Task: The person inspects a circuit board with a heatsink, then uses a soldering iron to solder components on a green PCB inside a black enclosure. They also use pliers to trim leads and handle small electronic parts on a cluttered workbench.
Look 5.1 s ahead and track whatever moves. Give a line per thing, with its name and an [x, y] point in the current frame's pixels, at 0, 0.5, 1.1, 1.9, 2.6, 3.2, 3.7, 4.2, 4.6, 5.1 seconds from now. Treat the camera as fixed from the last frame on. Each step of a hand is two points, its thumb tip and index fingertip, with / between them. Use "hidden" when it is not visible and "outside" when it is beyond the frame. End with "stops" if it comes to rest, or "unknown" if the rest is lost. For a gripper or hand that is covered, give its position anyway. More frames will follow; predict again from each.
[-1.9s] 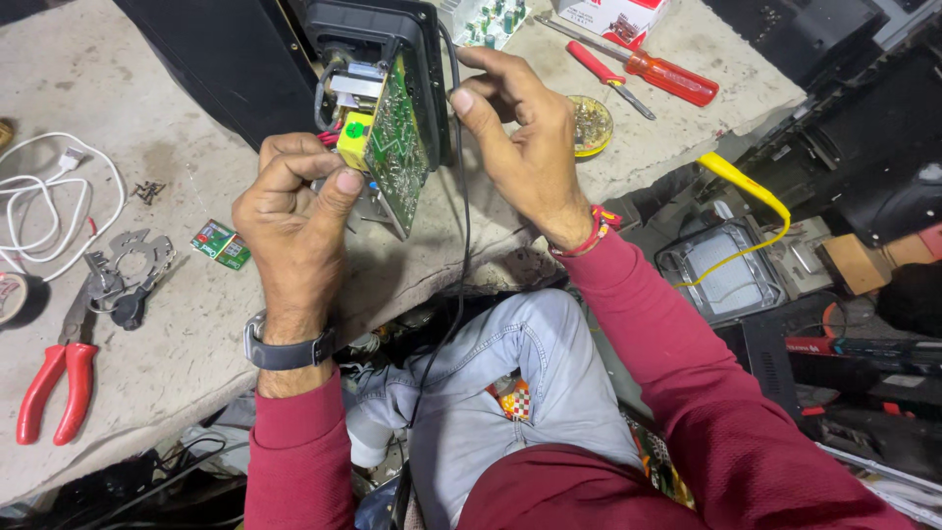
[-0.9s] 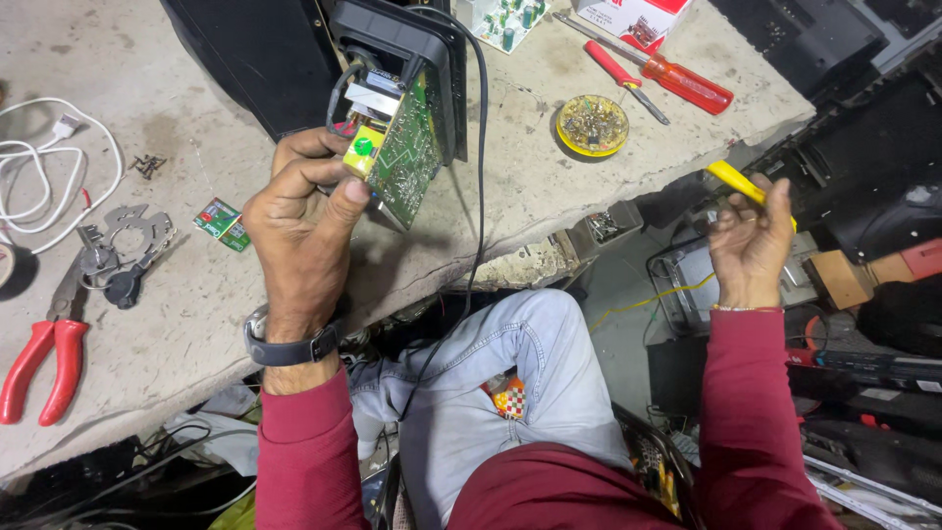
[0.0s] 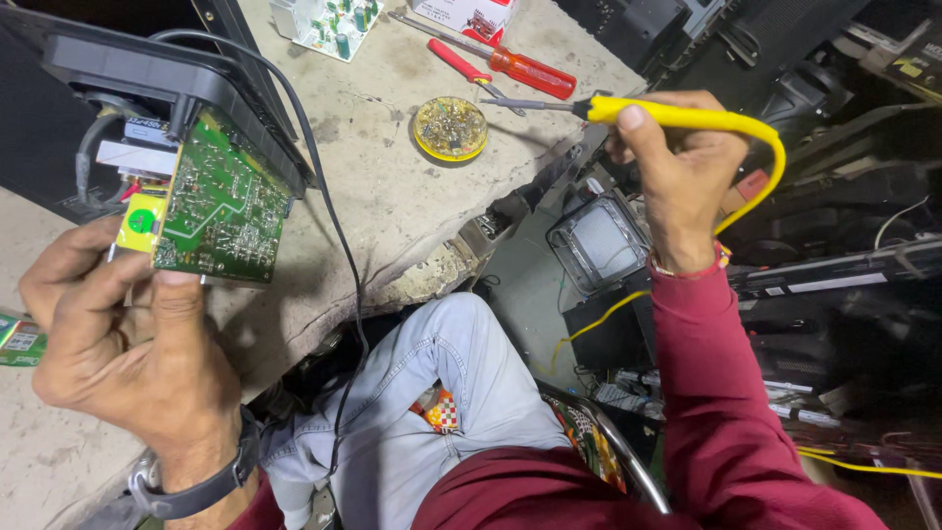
circuit board with heatsink on black panel: [191, 162] [189, 174] [174, 171] [195, 166] [191, 167] [196, 161] [194, 160] [189, 163] stops
yellow soldering iron: [615, 110] [606, 102] [427, 224] [414, 217] [409, 214] [410, 210] [408, 211] [410, 219] [422, 247] [416, 301]
left hand: [198, 253]/[164, 255] [185, 276]/[174, 259] [160, 277]/[163, 257] [184, 269]/[180, 248] [177, 268]/[176, 245] [185, 262]/[179, 240] [176, 265]/[175, 244] [180, 265]/[176, 245] [171, 263]/[173, 242] [174, 272]/[170, 239]
right hand: [634, 113]/[645, 104] [632, 104]/[642, 96] [471, 199]/[450, 201] [454, 187]/[439, 198] [450, 183]/[433, 199] [448, 179]/[433, 194] [446, 179]/[426, 197] [451, 184]/[438, 203] [465, 216]/[449, 226] [465, 285]/[447, 270]

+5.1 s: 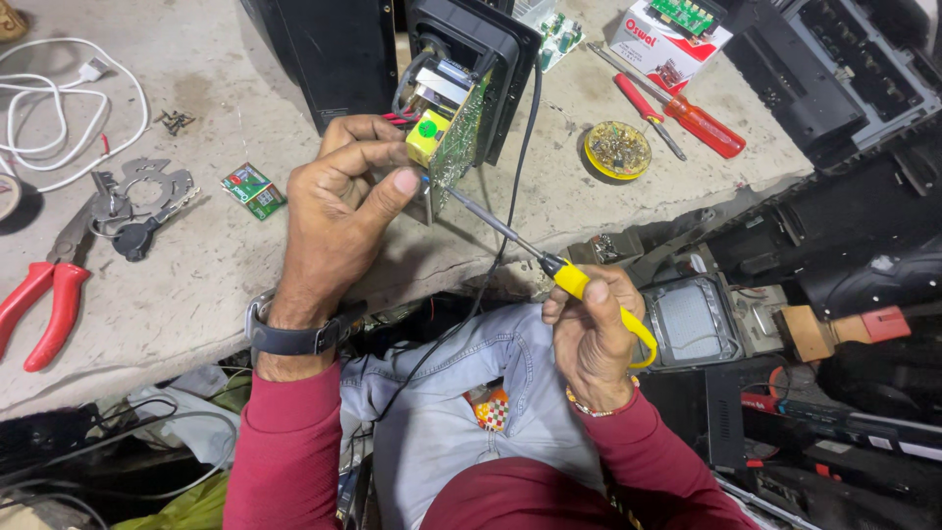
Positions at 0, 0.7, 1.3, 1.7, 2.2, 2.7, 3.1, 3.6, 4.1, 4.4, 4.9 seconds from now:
circuit board with heatsink on black panel: [461, 100] [470, 100] [459, 100] [459, 97] [460, 96] [456, 96] [455, 96] [455, 95] [469, 102] [447, 125] [447, 125]
yellow soldering iron: [573, 280] [547, 306] [559, 299] [547, 312] [540, 311] [558, 301] [556, 300] [550, 304] [550, 304] [603, 301] [717, 314]
small black capacitor with short leads: hidden hidden hidden hidden hidden hidden hidden hidden hidden [329, 146] [340, 207]
left hand: [412, 179]/[415, 154] [427, 188]/[419, 161] [410, 168]/[417, 160] [420, 181]/[415, 161] [421, 178]/[419, 163] [412, 171]/[417, 162] [413, 168]/[418, 159] [413, 182]/[412, 144] [407, 169]/[412, 159] [321, 158]/[319, 156] [305, 218]/[313, 163]
right hand: [604, 288]/[585, 272] [560, 330]/[564, 295] [578, 329]/[578, 290] [557, 340]/[564, 302] [543, 337]/[555, 301] [571, 332]/[574, 293] [572, 329]/[572, 291] [558, 335]/[563, 296] [564, 332]/[567, 296] [622, 327]/[623, 291] [749, 336]/[734, 309]

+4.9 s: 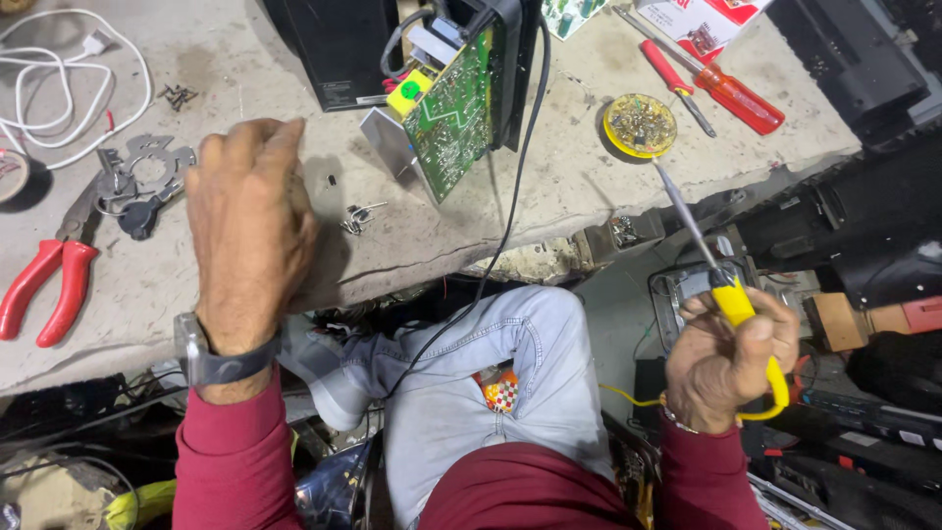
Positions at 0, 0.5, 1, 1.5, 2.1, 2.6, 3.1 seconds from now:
circuit board with heatsink on black panel: [449, 91] [434, 82] [487, 105] [499, 134] [504, 142] stops
yellow soldering iron: [733, 302] [740, 307] [676, 313] [667, 275] [655, 259] [669, 267] [703, 278]
left hand: [295, 191]/[301, 132] [420, 170]/[338, 84] [430, 113]/[386, 16] [507, 86]/[500, 67] stops
right hand: [766, 327]/[752, 297] [773, 331]/[759, 306] [690, 340]/[710, 299] [670, 294]/[701, 271] [652, 281]/[687, 256] [662, 289]/[701, 265] [694, 297]/[730, 276]

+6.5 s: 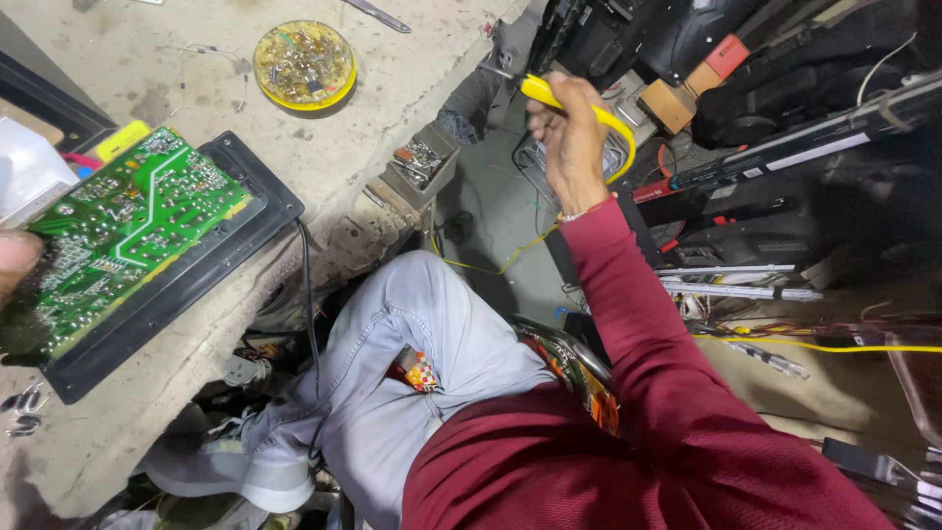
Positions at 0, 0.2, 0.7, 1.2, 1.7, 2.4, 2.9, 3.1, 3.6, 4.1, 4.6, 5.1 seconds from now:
circuit board with heatsink on black panel: hidden hidden [121, 232] [101, 250] [65, 252] [100, 241] [102, 235] [95, 236] [110, 244] [118, 231] [101, 234] [104, 234]
yellow soldering iron: [542, 91] [507, 74] [494, 98] stops
small capacitor with wire leads: hidden hidden hidden hidden hidden [51, 431] [51, 431] [50, 421] [42, 441] [42, 441] [50, 431] [14, 441]
right hand: [558, 68]/[548, 75] [517, 69]/[499, 74] [470, 189]/[477, 174] [310, 194]/[305, 157] [283, 136]/[274, 107] [329, 118]/[328, 70] [346, 102]/[343, 78] [341, 107]/[342, 83] [340, 108]/[345, 86] [356, 101]/[363, 81] [347, 111]/[349, 84] [350, 108]/[352, 81]

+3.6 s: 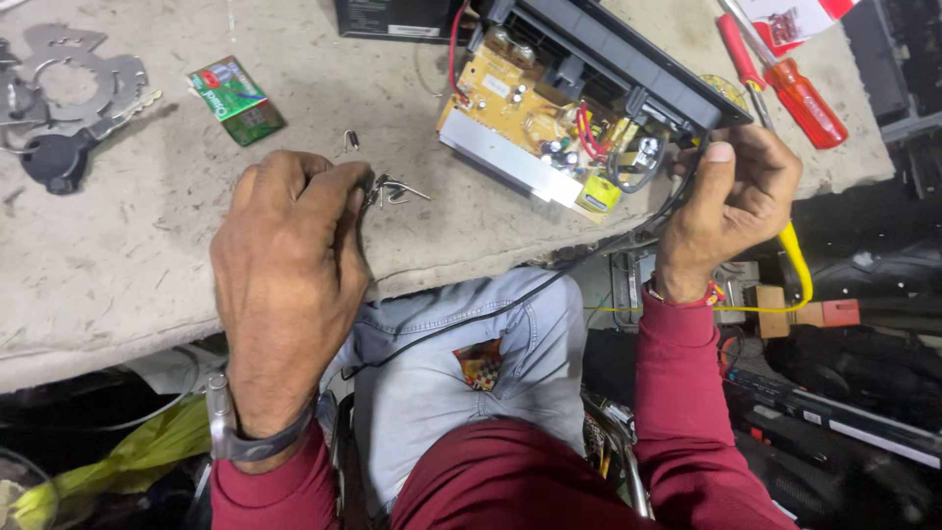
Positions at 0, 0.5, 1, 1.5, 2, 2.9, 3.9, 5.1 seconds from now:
circuit board with heatsink on black panel: [567, 106] [578, 102] [557, 100] [559, 98] [528, 50] stops
small capacitor with wire leads: [371, 193] [371, 194] [370, 188] [349, 174] [336, 172] [334, 168] [323, 160] [320, 153]
left hand: [356, 196]/[357, 168] [361, 208]/[363, 173] [362, 206]/[342, 189] [335, 190]/[333, 168] [318, 177]/[321, 148] [331, 194]/[322, 137] [290, 164]/[296, 153] [298, 174]/[290, 146]
right hand: [724, 144]/[744, 133] [736, 149]/[754, 141] [724, 150]/[749, 136] [726, 150]/[751, 135] [737, 220]/[779, 219] [366, 185]/[359, 160] [352, 162]/[343, 138] [347, 157]/[343, 141]

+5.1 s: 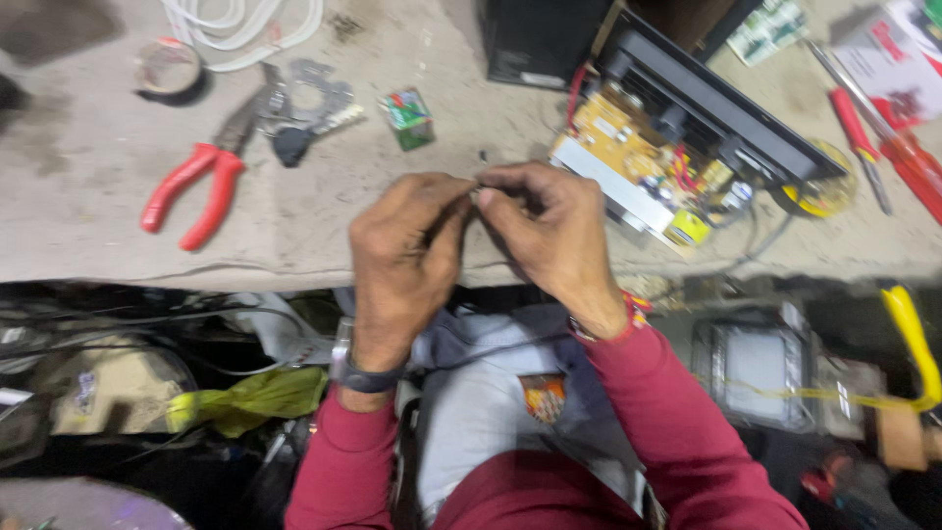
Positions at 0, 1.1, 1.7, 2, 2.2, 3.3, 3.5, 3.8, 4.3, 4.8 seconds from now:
small capacitor with wire leads: [477, 188] [452, 180] [468, 193] [466, 192] [464, 192] [475, 211] [544, 259] outside [879, 192] [875, 200]
left hand: [462, 201]/[464, 180] [455, 196]/[423, 142] [455, 207]/[449, 192] [450, 208]/[443, 195] [455, 211]/[447, 197] [460, 221]/[461, 209] [455, 207]/[455, 204] [452, 227]/[439, 222] [419, 231]/[407, 220] [431, 234]/[419, 224]
right hand: [490, 194]/[488, 183] [466, 200]/[458, 176] [479, 200]/[481, 180] [479, 201]/[476, 180] [477, 200]/[475, 182] [494, 210]/[498, 199] [561, 266]/[576, 255] outside [884, 202]/[901, 191] [888, 213]/[900, 201]

